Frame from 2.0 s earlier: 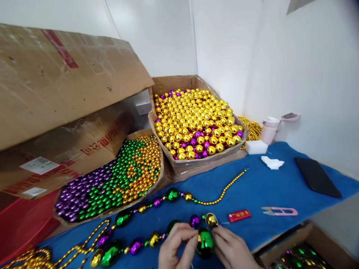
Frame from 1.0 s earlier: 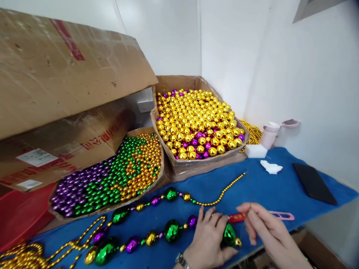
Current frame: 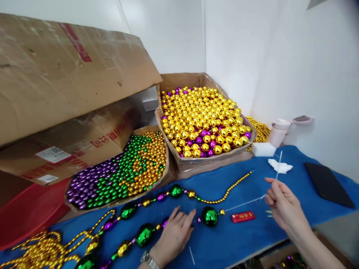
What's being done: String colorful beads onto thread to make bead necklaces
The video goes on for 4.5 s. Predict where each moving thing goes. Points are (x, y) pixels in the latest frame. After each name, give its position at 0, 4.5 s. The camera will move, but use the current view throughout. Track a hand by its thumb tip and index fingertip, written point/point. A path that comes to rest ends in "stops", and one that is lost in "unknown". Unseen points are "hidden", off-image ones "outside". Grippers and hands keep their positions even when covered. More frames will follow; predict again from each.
green, purple and gold bead necklace: (145, 234) (186, 194)
long thin beading needle: (279, 167) (200, 195)
left hand: (190, 227)/(198, 212) (191, 156)/(191, 150)
right hand: (272, 181)/(265, 179) (212, 162)/(209, 161)

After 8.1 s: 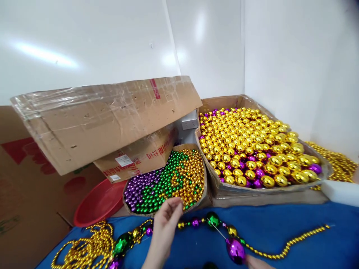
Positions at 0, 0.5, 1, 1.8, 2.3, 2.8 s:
left hand: (182, 204)/(181, 200) (175, 191)/(173, 188) (176, 189)/(176, 186) (199, 222)/(199, 217) (198, 223)/(198, 219) (203, 232)/(204, 224)

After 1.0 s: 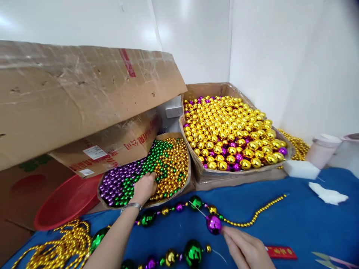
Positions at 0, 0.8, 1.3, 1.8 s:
left hand: (159, 179)/(158, 176) (180, 210)/(180, 205) (180, 211)/(180, 206) (184, 219)/(185, 211)

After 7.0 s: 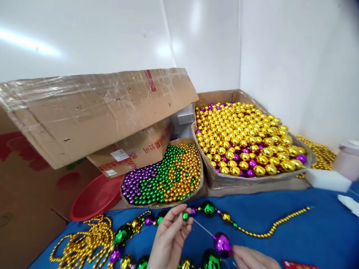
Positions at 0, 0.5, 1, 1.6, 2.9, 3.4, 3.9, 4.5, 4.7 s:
green, purple and gold bead necklace: (162, 232) (162, 232) (162, 232) (196, 239) (212, 218) (230, 214) (245, 211) (240, 222) (235, 228)
long thin beading needle: hidden hidden (227, 239) (257, 233) hidden outside outside stops
large purple bead: hidden hidden (231, 245) hidden (243, 240) (247, 239) (251, 237) (236, 237) (240, 241)
small green bead: (186, 216) (189, 222) (222, 234) hidden hidden hidden (245, 232) (229, 226) (237, 232)
left hand: (184, 214)/(184, 206) (189, 222)/(189, 215) (218, 227)/(220, 227) (253, 241)/(258, 250) (240, 210)/(241, 217) unknown

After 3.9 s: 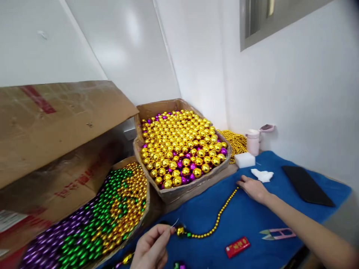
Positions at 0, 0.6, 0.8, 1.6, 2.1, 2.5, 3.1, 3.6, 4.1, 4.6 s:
green, purple and gold bead necklace: (181, 233) (164, 261) outside outside outside outside outside outside outside outside
large purple bead: (182, 267) outside outside outside outside outside outside outside outside outside
small green bead: (177, 265) (161, 267) outside outside outside outside hidden hidden outside hidden
left hand: (170, 229)/(171, 234) (170, 229)/(171, 236) (176, 237)/(177, 248) (175, 243)/(174, 258) (170, 237)/(170, 250) (174, 236)/(171, 250) (188, 263)/outside (181, 253)/(185, 258) (166, 253)/(171, 255) outside/(171, 261)
right hand: (239, 188)/(237, 184) (219, 215)/(203, 205) (193, 252)/(174, 226) (169, 240)/(151, 225) (176, 236)/(178, 247) (124, 201)/(126, 219) (51, 207)/(49, 226) (113, 268)/(120, 262) (176, 265)/outside (166, 262)/outside

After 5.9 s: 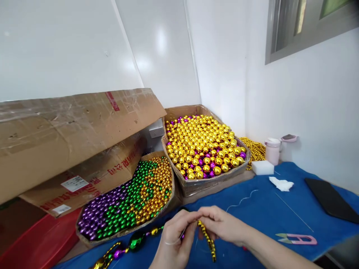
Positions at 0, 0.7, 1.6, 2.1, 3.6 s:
green, purple and gold bead necklace: (179, 241) (178, 243) (168, 253) (167, 255) outside
large purple bead: (186, 247) (188, 242) (185, 257) (180, 237) (146, 218)
small green bead: hidden (187, 232) hidden hidden (142, 211)
left hand: (195, 228)/(204, 216) (182, 230)/(184, 238) (172, 234)/(172, 250) (170, 218)/(175, 228) (118, 187)/(117, 203)
right hand: (200, 219)/(197, 228) (203, 226)/(206, 239) (200, 205)/(203, 213) (192, 220)/(185, 212) (157, 190)/(170, 191)

